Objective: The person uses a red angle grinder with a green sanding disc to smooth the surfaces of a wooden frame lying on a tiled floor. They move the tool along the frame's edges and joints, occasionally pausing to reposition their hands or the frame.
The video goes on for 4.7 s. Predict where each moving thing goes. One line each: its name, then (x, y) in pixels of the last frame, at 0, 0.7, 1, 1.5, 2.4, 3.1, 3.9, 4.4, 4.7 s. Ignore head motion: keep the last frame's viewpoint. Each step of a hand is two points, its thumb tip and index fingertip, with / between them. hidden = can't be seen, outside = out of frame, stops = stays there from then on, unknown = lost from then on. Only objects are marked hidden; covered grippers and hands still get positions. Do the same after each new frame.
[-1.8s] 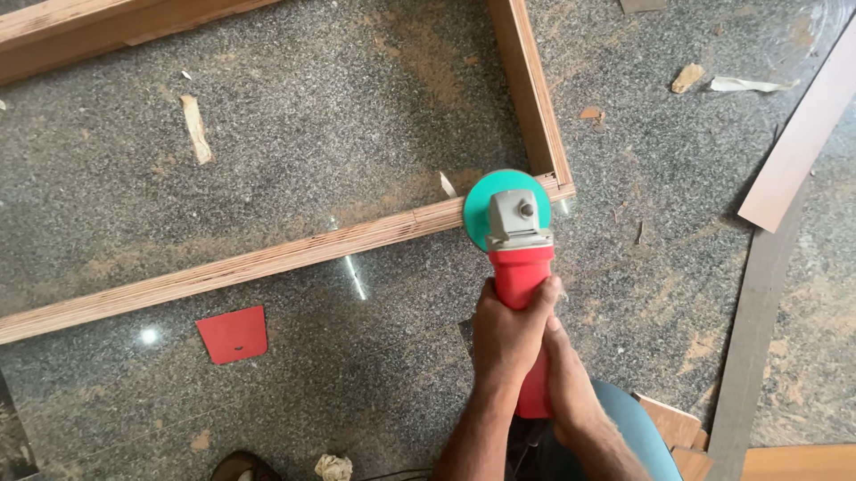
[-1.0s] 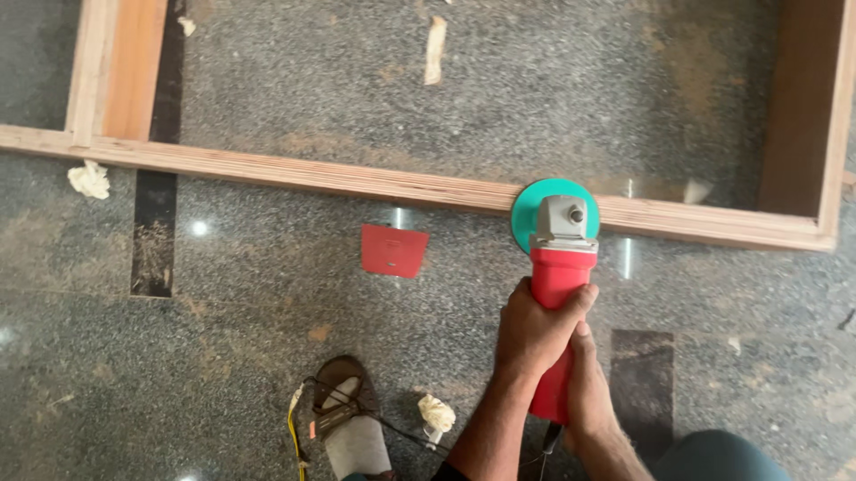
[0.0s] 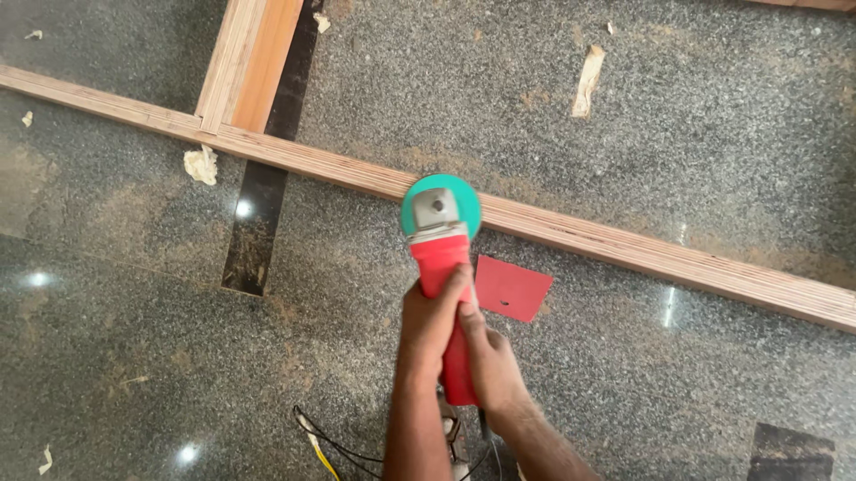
red angle grinder with green disc: (443, 265) (447, 266) (543, 303) (795, 415) (140, 293) (132, 353) (278, 241) (246, 197) (250, 204)
left hand: (461, 269)/(460, 277) (468, 269)/(469, 277) (576, 317)/(562, 314) outside/(806, 439) (171, 308)/(178, 293) (160, 357)/(167, 351) (299, 248)/(297, 243) (265, 201)/(271, 209) (267, 210)/(274, 216)
right hand: (473, 308)/(453, 338) (474, 308)/(462, 339) (567, 359)/(523, 375) (787, 472)/(739, 416) (486, 234)/(528, 177) (397, 158)/(418, 166) (272, 333)/(280, 306) (226, 279)/(249, 268) (222, 284)/(246, 270)

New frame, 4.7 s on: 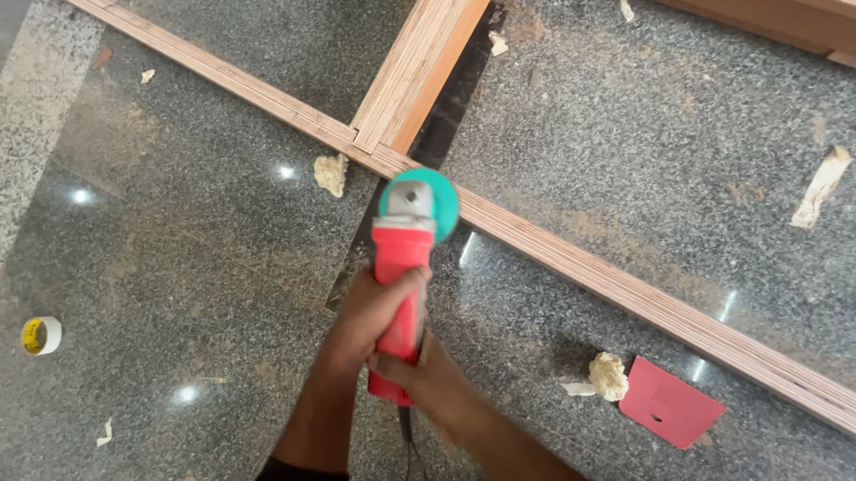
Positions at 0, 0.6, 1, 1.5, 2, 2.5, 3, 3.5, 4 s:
red angle grinder with green disc: (403, 259) (448, 282) (431, 269) (521, 334) (591, 379) (561, 361) (607, 388) (731, 472) (629, 347)
left hand: (421, 271)/(418, 272) (469, 306)/(461, 298) (456, 286)/(450, 288) (547, 366)/(525, 341) (616, 423)/(584, 383) (604, 393)/(582, 365) (662, 428)/(625, 392) outside/(746, 469) (668, 410)/(645, 368)
right hand: (370, 359)/(382, 332) (399, 383)/(406, 357) (402, 371)/(408, 346) (456, 432)/(464, 390) (495, 464)/(498, 418) (509, 473)/(508, 425) outside/(536, 440) outside (696, 423)/(771, 382)

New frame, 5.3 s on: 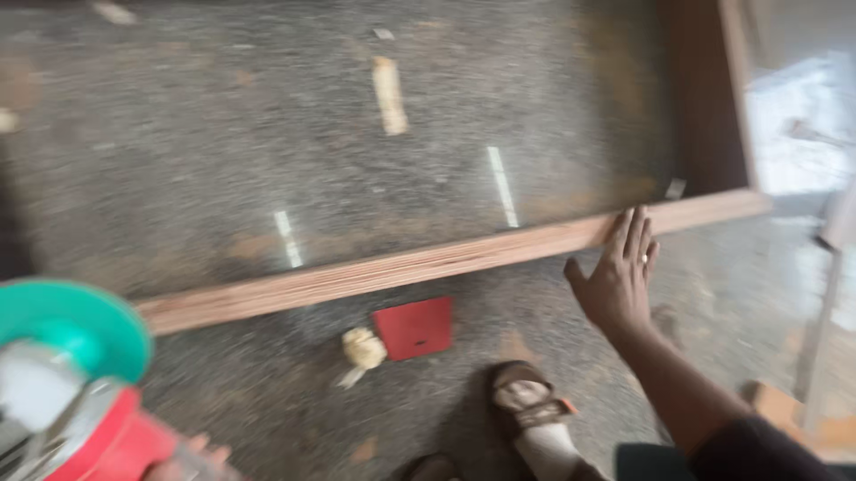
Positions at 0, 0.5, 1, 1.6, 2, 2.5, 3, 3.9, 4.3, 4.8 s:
red angle grinder with green disc: (87, 421) outside outside outside outside outside outside outside outside outside
left hand: (215, 424)/(187, 396) outside outside outside outside outside outside/(7, 456) outside outside outside
right hand: (564, 263)/(629, 207) (333, 345)/(283, 291) (285, 392)/(254, 315) (69, 363)/(87, 291) (98, 349)/(131, 289) (91, 359)/(78, 285) outside (9, 224)/(92, 256) outside/(70, 227) outside/(39, 323)

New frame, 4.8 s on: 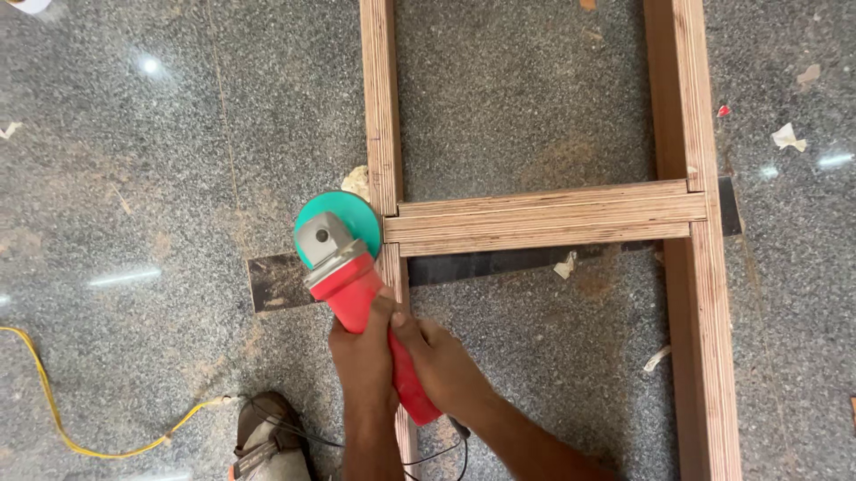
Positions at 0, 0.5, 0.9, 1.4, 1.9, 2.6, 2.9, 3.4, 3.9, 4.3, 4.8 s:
red angle grinder with green disc: (354, 294) (392, 283) (405, 282) (461, 283) (404, 286) (449, 282) (509, 285) (498, 282) (512, 283) (573, 282) (579, 281)
left hand: (381, 294)/(381, 290) (423, 288)/(413, 284) (436, 291)/(424, 286) (495, 299)/(477, 290) (436, 290)/(425, 286) (481, 294)/(462, 293) (541, 302)/(506, 292) (537, 294)/(515, 291) (553, 296)/(529, 294) (614, 300)/(569, 287) (623, 297)/(582, 289)
right hand: (401, 317)/(397, 347) (436, 312)/(409, 331) (447, 314)/(414, 331) (501, 322)/(467, 315) (452, 315)/(419, 339) (492, 318)/(458, 330) (546, 330)/(512, 323) (541, 324)/(501, 326) (555, 323)/(516, 318) (605, 330)/(563, 321) (620, 328)/(582, 316)

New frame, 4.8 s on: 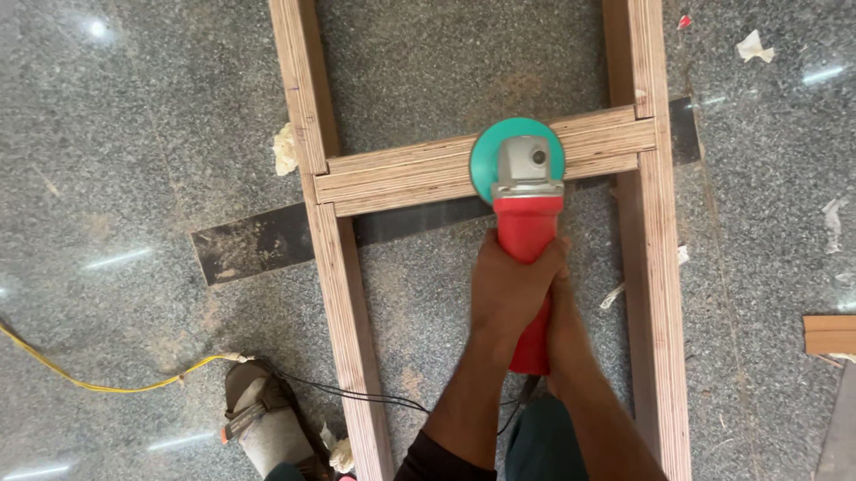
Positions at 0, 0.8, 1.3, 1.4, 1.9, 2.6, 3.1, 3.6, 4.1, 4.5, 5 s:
red angle grinder with green disc: (526, 226) (581, 215) (582, 215) (566, 222) (572, 215) (558, 221) (460, 235) (610, 204) (613, 196) (611, 198) (597, 206)
left hand: (563, 239)/(525, 234) (627, 231)/(573, 217) (626, 231)/(569, 217) (613, 236)/(562, 222) (611, 235)/(564, 216) (596, 241)/(552, 223) (500, 237)/(478, 235) (657, 225)/(603, 213) (657, 219)/(602, 209) (657, 219)/(597, 206) (649, 222)/(597, 206)
right hand: (567, 270)/(536, 260) (616, 264)/(570, 261) (618, 264)/(570, 260) (604, 270)/(557, 269) (595, 269)/(554, 265) (582, 275)/(544, 268) (508, 269)/(470, 288) (638, 257)/(588, 248) (634, 252)/(585, 244) (633, 254)/(585, 246) (627, 259)/(579, 252)

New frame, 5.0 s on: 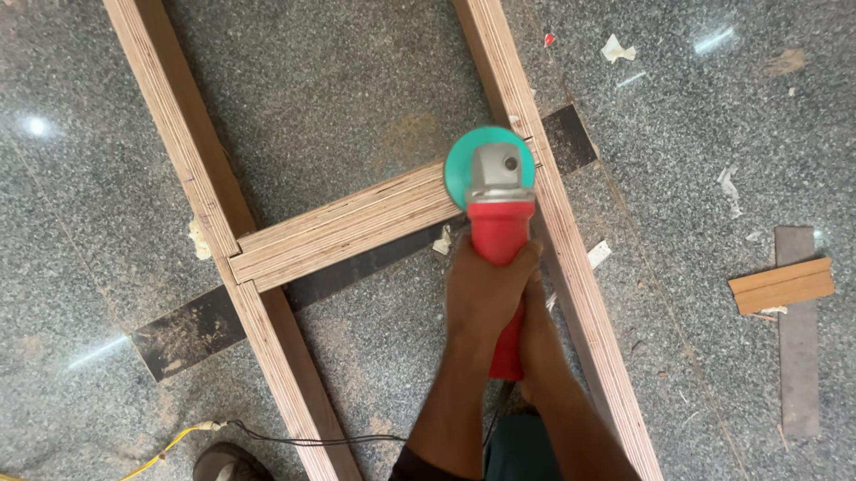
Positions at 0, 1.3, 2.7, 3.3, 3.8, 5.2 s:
red angle grinder with green disc: (499, 231) (505, 225) (496, 234) (361, 273) (460, 256) (398, 285)
left hand: (536, 243)/(496, 233) (537, 239)/(496, 231) (528, 247)/(484, 240) (389, 273)/(378, 271) (489, 264)/(467, 259) (438, 294)/(426, 292)
right hand: (538, 275)/(502, 272) (535, 271)/(497, 273) (543, 278)/(507, 275) (413, 300)/(385, 323) (508, 294)/(474, 304) (479, 195)/(520, 121)

